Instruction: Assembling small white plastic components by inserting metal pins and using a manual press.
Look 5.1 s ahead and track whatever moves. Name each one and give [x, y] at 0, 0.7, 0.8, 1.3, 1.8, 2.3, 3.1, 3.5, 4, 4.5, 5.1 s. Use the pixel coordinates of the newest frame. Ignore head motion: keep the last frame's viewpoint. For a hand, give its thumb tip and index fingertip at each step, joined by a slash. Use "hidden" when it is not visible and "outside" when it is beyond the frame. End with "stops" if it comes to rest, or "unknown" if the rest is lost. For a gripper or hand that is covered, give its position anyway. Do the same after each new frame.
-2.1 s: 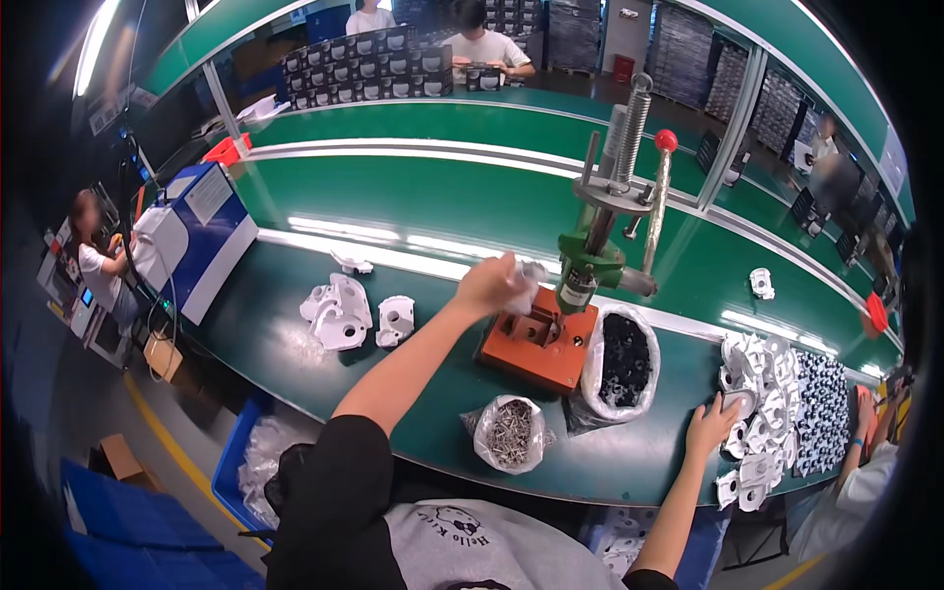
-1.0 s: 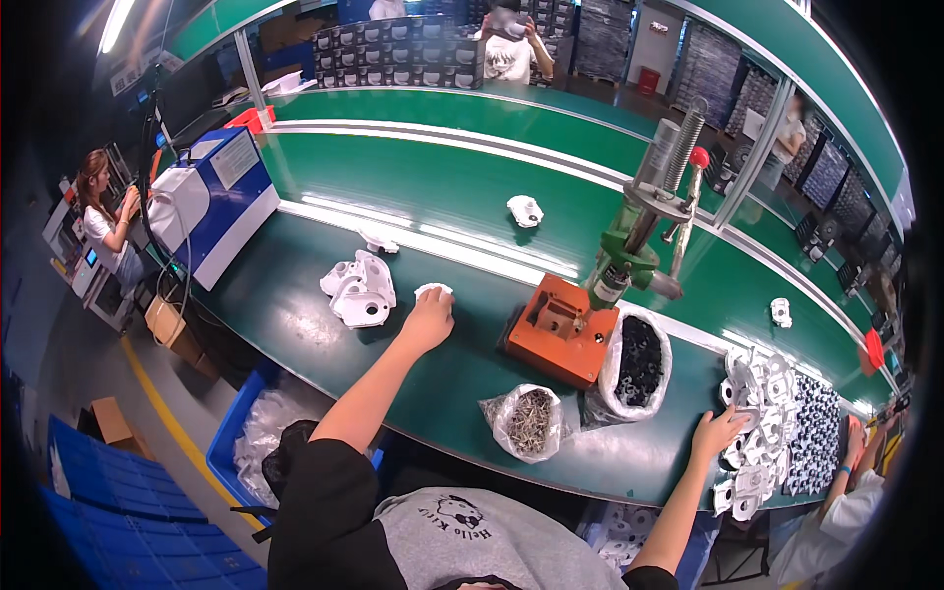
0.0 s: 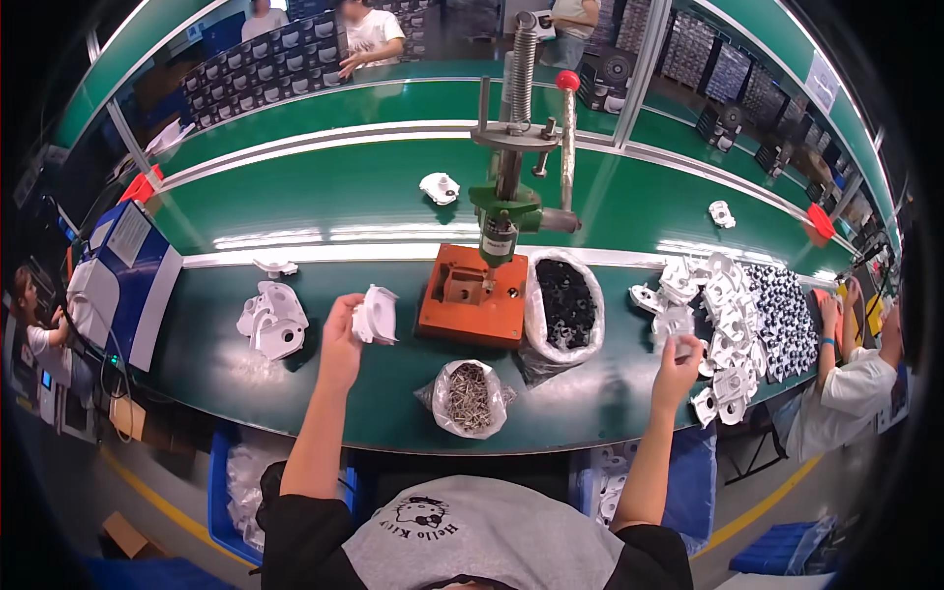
white plastic housing shell: [375, 316] [447, 357] [451, 359] [465, 362] [467, 360] [471, 362] [485, 334] [457, 297] [472, 282] [466, 285] [463, 284]
white plastic plate with pegs: [674, 327] [483, 361] [485, 362] [490, 359] [486, 360] [489, 362] [500, 337] [470, 299] [484, 285] [479, 290] [474, 294]
small black plastic cap: hidden hidden hidden hidden hidden hidden hidden hidden hidden [588, 317] [568, 327]
left hand: [360, 311]/[367, 299] [455, 344]/[467, 329] [459, 343]/[470, 330] [467, 345]/[478, 337] [464, 340]/[475, 332] [463, 341]/[477, 337] [487, 356]/[475, 332] [459, 313]/[457, 302] [473, 296]/[476, 284] [472, 301]/[471, 287] [461, 303]/[467, 293]
right hand: [669, 338]/[680, 338] [498, 351]/[489, 320] [503, 349]/[492, 323] [511, 343]/[498, 323] [510, 350]/[500, 324] [512, 352]/[502, 327] [515, 349]/[522, 324] [567, 325]/[568, 308] [573, 324]/[574, 320] [583, 316]/[579, 309] [568, 320]/[566, 318]

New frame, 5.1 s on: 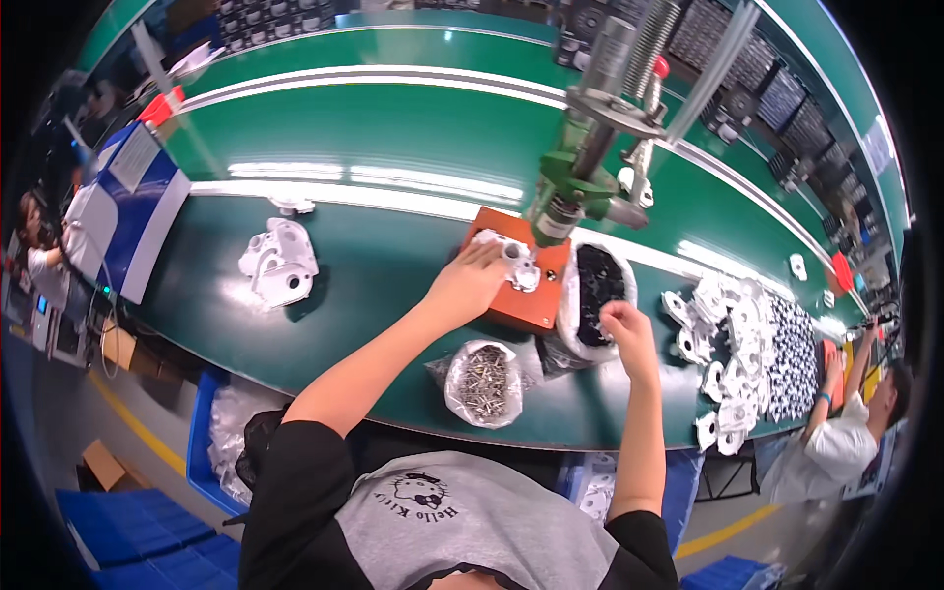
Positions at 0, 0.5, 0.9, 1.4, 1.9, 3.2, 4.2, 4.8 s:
small black plastic cap: [602, 323] [535, 259] [534, 264] stops
small metal pin: hidden hidden hidden hidden hidden [543, 291] [541, 259] [536, 259]
right hand: [602, 315]/[600, 313] [539, 256]/[542, 254] [536, 262]/[538, 258] [551, 275]/[556, 263] [502, 384]/[500, 375] [548, 297]/[547, 296] [546, 259]/[545, 261] [537, 257]/[541, 253]

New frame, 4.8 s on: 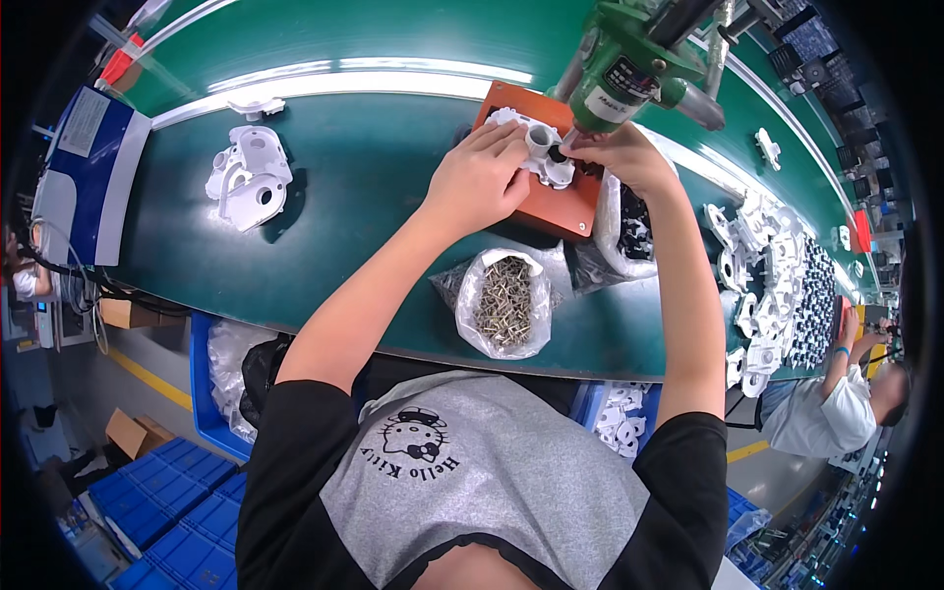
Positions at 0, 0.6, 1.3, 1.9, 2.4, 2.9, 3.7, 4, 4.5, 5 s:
white plastic housing shell: [538, 145] [533, 145] [542, 144] [561, 149] [493, 85] [381, 15] [735, 141] stops
white plastic plate with pegs: [547, 164] [543, 164] [552, 164] [567, 166] [497, 93] [382, 21] [735, 145] stops
metal press lever with red knob: [720, 37] [720, 37] [822, 163] [788, 46] [735, 33] stops
white plastic housing shell: [255, 201] [255, 201] [255, 201] [255, 201] [255, 201] [255, 201] [270, 204] [444, 242] [576, 299] [575, 260]
white plastic plate with pegs: hidden hidden hidden [766, 337] [730, 277] [727, 282] [649, 305] [592, 335] [586, 311] [576, 276]
left hand: [521, 165]/[518, 150] [519, 168]/[518, 149] [516, 172]/[518, 149] [544, 165]/[541, 122] [520, 105]/[485, 80] [455, 45]/[432, 36] [268, 192]/[257, 176] [403, 227]/[399, 205] [526, 294]/[535, 274] [520, 249]/[506, 240]
right hand: [563, 145]/[567, 140] [565, 153]/[567, 139] [713, 87]/[705, 51] unknown

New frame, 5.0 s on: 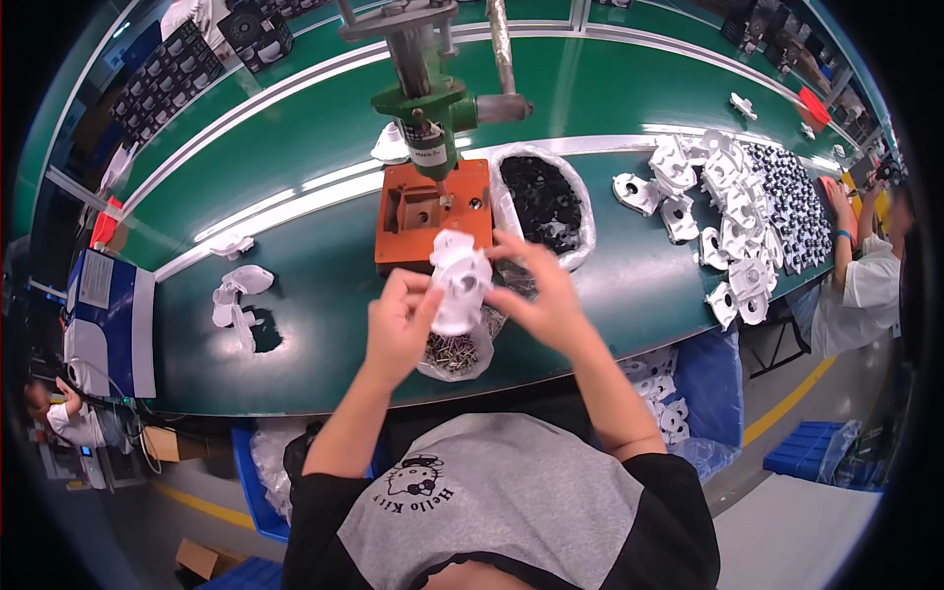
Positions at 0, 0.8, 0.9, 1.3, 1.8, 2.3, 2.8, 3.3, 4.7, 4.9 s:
white plastic housing shell: [454, 276] [499, 278] [509, 269] [500, 267] [477, 281] [438, 203] stops
white plastic plate with pegs: [463, 288] [509, 276] [518, 269] [532, 270] [487, 288] [436, 211] [436, 214] [436, 217] [425, 223] [428, 222]
small black plastic cap: hidden hidden hidden hidden hidden hidden [557, 235] [456, 203] stops
left hand: [432, 287]/[426, 286] [479, 295]/[466, 267] [488, 305]/[485, 284] [490, 306]/[495, 289] [481, 307]/[476, 293] [414, 224]/[421, 212] [427, 228]/[426, 213] [438, 236]/[434, 220] stops
right hand: [492, 292]/[495, 242] [526, 236]/[513, 234] [538, 225]/[517, 225] [551, 222]/[525, 228] [494, 281]/[494, 241] [548, 240]/[549, 227] [548, 235]/[553, 231] [463, 199]/[464, 197] [441, 354]/[436, 345] [438, 352]/[437, 344]

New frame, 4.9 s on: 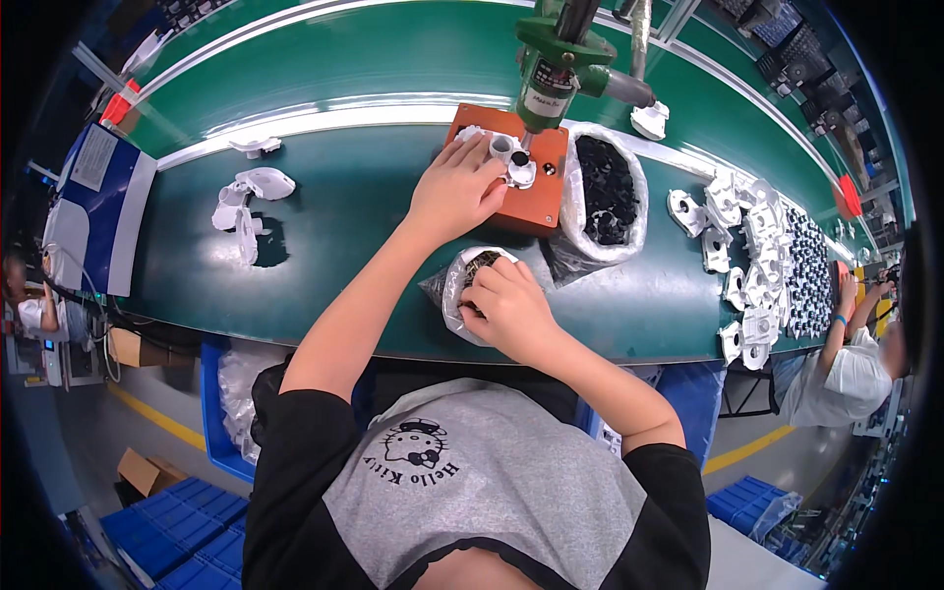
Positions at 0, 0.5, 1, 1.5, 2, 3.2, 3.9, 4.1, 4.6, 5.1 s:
metal press lever with red knob: [640, 25] [640, 25] [640, 25] [640, 25] [640, 25] [647, 17] [687, 131] [666, 18] [646, 14] [646, 14]
white plastic housing shell: [504, 156] [506, 157] [505, 157] [499, 155] [496, 150] [461, 141] [505, 144] [494, 147] [510, 141] [528, 153]
white plastic plate with pegs: [515, 171] [516, 172] [515, 172] [511, 170] [509, 166] [474, 156] [516, 159] [506, 162] [519, 158] [532, 169]
small metal pin: hidden hidden [477, 298] [538, 169] [526, 153] [518, 157] stops
white plastic plate with pegs: [686, 211] [686, 211] [686, 211] [686, 211] [686, 211] [686, 211] [686, 211] [686, 211] [684, 216] [635, 284]
left hand: [497, 185]/[496, 167] [496, 185]/[494, 167] [497, 185]/[495, 167] [498, 184]/[495, 167] [498, 186]/[496, 166] [496, 185]/[491, 171] [506, 184]/[504, 169] [496, 185]/[493, 167] [499, 185]/[490, 146] [490, 165]/[485, 128]
right hand: [466, 309]/[468, 301] [467, 306]/[469, 298] [484, 295]/[486, 289] [545, 167]/[544, 169] [534, 152]/[536, 153] outside [779, 303]/[720, 269] outside [652, 224]/[667, 206] [600, 306]/[609, 287]

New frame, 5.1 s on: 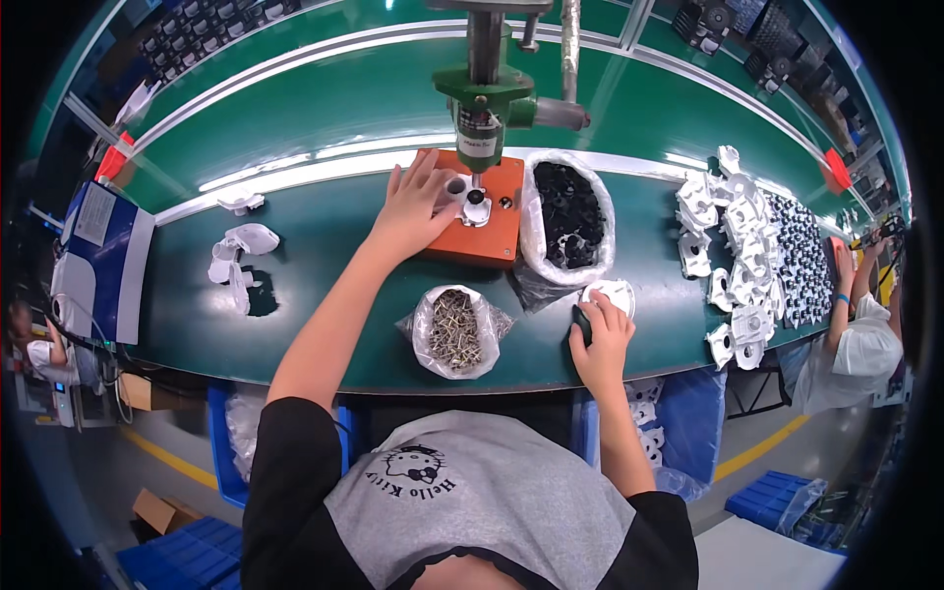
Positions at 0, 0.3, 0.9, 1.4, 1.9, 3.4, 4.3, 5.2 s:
white plastic housing shell: [463, 196] [464, 191] [329, 115] [329, 115] [329, 115] [329, 115] [329, 115] hidden
white plastic plate with pegs: [472, 209] [473, 201] [330, 120] [330, 120] [330, 120] [330, 120] [330, 120] hidden
white plastic plate with pegs: [609, 302] [608, 298] [609, 299] [601, 302] [585, 316] [504, 305] [471, 192] [472, 207]
white plastic housing shell: [239, 288] [239, 288] [239, 288] [233, 279] [240, 297] [484, 294] [465, 184] [462, 196]
left hand: [453, 204]/[445, 170] [459, 200]/[453, 160] [377, 149]/[350, 129] [241, 279]/[226, 260] [232, 305]/[221, 289] [494, 329]/[490, 296] [436, 205]/[439, 192] [448, 218]/[443, 209]
right hand: [578, 328]/[584, 308] [580, 325]/[584, 305] [583, 321]/[587, 305] [598, 329]/[607, 281] [578, 344]/[593, 292] [499, 333]/[525, 265] [574, 264]/[579, 261] [588, 259]/[587, 257]

